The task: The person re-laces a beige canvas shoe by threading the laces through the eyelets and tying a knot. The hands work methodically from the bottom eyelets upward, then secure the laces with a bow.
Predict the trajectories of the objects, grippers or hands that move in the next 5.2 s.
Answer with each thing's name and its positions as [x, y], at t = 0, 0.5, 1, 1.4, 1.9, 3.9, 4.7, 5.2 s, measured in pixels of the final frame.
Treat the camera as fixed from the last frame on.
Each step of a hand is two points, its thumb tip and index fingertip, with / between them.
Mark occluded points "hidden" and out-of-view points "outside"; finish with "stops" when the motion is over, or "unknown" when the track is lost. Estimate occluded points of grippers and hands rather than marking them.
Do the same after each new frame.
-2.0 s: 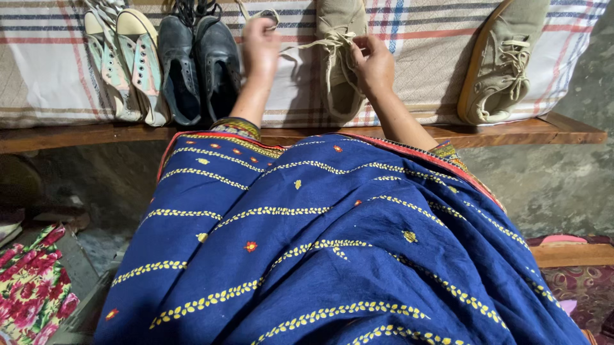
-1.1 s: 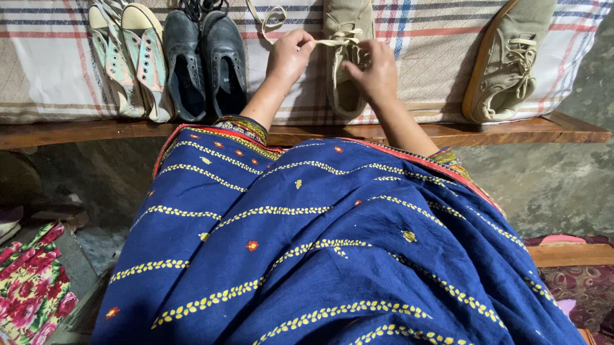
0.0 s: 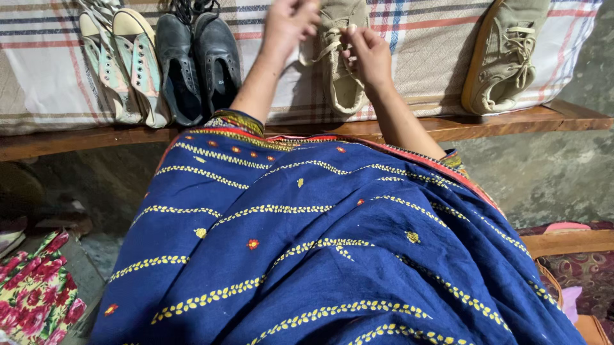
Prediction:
beige shoelace: [332, 40] [350, 33] [337, 33] [341, 29] [342, 31] [331, 46] stops
left hand: [313, 7]/[313, 9] [340, 62]/[342, 59] outside [333, 59]/[323, 46] [319, 59]/[320, 50] outside [246, 10]/[251, 11] [257, 4]/[250, 3]
right hand: [350, 30]/[342, 38] [384, 1]/[376, 3] outside [383, 26]/[384, 15] [334, 61]/[336, 51] [366, 48]/[369, 46] [352, 56]/[357, 46] [354, 61]/[355, 53]

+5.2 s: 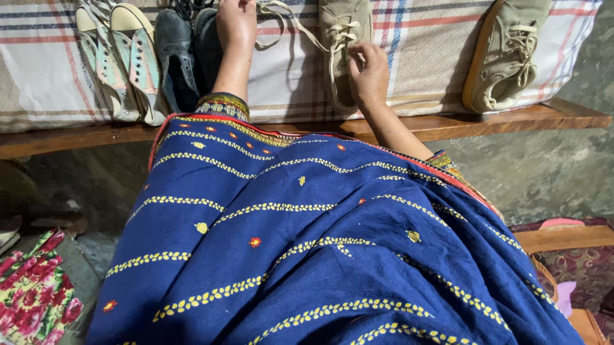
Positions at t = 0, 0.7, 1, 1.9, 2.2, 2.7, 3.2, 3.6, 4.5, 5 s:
beige canvas shoe: [345, 50] [342, 49] [342, 49] [322, 47] [322, 47] [323, 46] [320, 44] [322, 43] [327, 48] [331, 46]
beige shoelace: [324, 44] [333, 27] [342, 30] [315, 28] [314, 28] [314, 28] [313, 27] [316, 27] [321, 30] [326, 31]
left hand: outside outside outside [327, 54]/[326, 49] [329, 58]/[325, 50] [319, 52]/[324, 45] [322, 57]/[325, 46] [323, 52]/[326, 53] [311, 45]/[309, 45] [308, 36]/[303, 25]
right hand: [351, 58]/[352, 50] [364, 16]/[365, 6] outside [345, 50]/[341, 45] [336, 48]/[336, 43] [337, 44]/[335, 39] [328, 46]/[331, 40] [334, 47]/[333, 33] [341, 40]/[338, 26] [354, 34]/[353, 31]

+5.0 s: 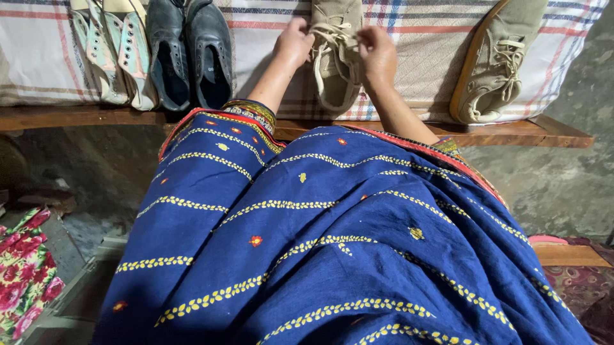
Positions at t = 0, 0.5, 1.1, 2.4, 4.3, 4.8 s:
left hand: [313, 38]/[309, 26] [321, 57]/[315, 56] [292, 15]/[293, 19] [313, 20]/[305, 24] [326, 39]/[326, 30] [320, 62]/[312, 51]
right hand: [359, 38]/[358, 35] [354, 40]/[356, 34] [352, 40]/[355, 26] [344, 41]/[348, 40] unknown

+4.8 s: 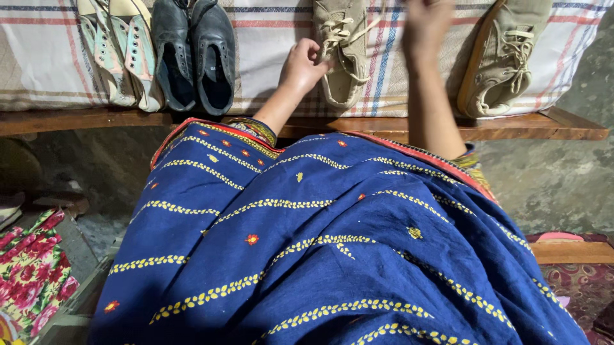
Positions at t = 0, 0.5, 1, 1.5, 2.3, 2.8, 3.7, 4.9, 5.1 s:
beige shoelace: hidden [344, 30] [344, 33] [343, 33] [334, 42] [342, 40] [342, 37] [337, 35] [347, 41]
left hand: [324, 59]/[316, 49] [314, 63]/[316, 53] [319, 64]/[320, 54] [320, 58]/[319, 59] outside [332, 57]/[327, 50] [321, 49]/[318, 50] [320, 7]/outside [352, 18]/[351, 4]

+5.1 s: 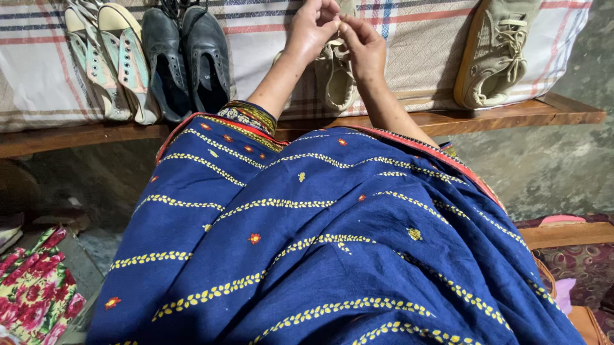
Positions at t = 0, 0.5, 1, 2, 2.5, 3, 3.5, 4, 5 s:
beige shoelace: [335, 44] [319, 34] [321, 42] [322, 48] [323, 48] [326, 47] [324, 44] [328, 46] [339, 40]
left hand: [339, 21]/[337, 8] [335, 66]/[339, 45] [348, 83]/[342, 73] [339, 75]/[343, 75] [345, 76]/[345, 80] [344, 77]/[342, 64] [342, 68]/[346, 70] [231, 17]/[241, 18] [293, 6]/[308, 12]
right hand: [344, 26]/[342, 20] [361, 27]/[359, 20] [354, 51]/[353, 47] [348, 63]/[347, 60] [345, 62]/[345, 60] [350, 64]/[351, 53] [351, 61]/[353, 49] [348, 57]/[351, 38] [348, 61]/[345, 55]

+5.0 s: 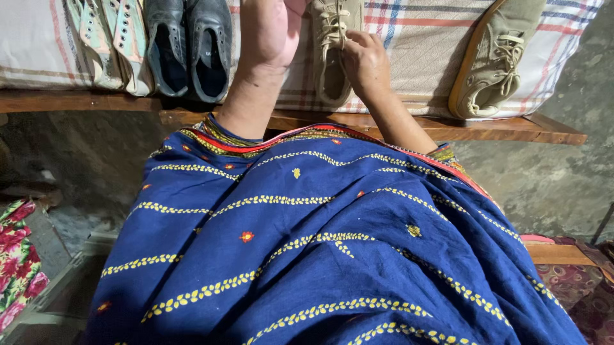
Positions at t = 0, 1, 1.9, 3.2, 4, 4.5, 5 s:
beige canvas shoe: [336, 46] [342, 45] stops
beige shoelace: [334, 24] [338, 26] [345, 28] [345, 35] stops
left hand: outside [334, 56]/[320, 51] [324, 65]/[321, 51] [316, 52]/[315, 53] [328, 45]/[327, 37] [333, 57]/[332, 42] [325, 59]/[322, 54]
right hand: [342, 51]/[339, 44] [417, 3]/[417, 1] [332, 58]/[334, 54] [368, 40]/[370, 37] [356, 60]/[359, 55] [367, 52]/[372, 46] [350, 60]/[351, 47]

